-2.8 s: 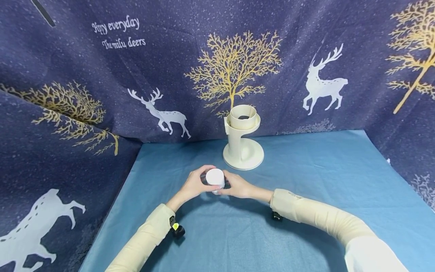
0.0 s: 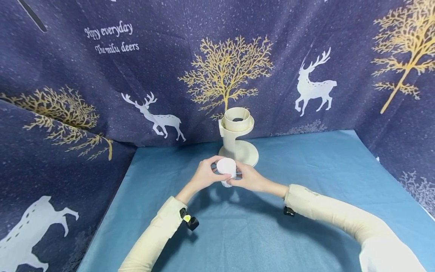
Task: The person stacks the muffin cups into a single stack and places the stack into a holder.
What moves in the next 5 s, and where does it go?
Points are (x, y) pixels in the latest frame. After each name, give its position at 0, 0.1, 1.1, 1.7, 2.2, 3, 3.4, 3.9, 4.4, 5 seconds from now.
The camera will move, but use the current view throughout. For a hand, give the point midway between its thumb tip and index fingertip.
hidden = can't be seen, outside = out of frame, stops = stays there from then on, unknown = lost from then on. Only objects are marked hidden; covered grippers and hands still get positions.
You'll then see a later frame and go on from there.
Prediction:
stack of white muffin cups: (226, 171) (227, 170) (233, 166) (235, 163) (236, 160) (238, 152) (237, 145) (237, 137) (237, 128) (236, 118)
left hand: (228, 168) (229, 168) (234, 163) (237, 160) (238, 157) (240, 149) (239, 140) (235, 130) (234, 122) (233, 110)
right hand: (226, 173) (227, 172) (233, 169) (235, 166) (237, 163) (238, 155) (238, 148) (239, 139) (240, 130) (240, 116)

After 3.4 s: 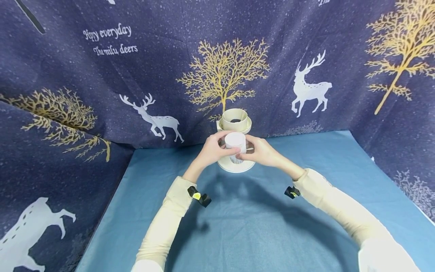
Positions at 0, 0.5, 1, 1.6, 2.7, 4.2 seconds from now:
stack of white muffin cups: (235, 146) (235, 137) (235, 128) (234, 118) (232, 105) (233, 111)
left hand: (237, 141) (233, 130) (231, 122) (230, 111) (229, 98) (233, 105)
right hand: (235, 148) (237, 140) (238, 130) (238, 117) (237, 104) (237, 112)

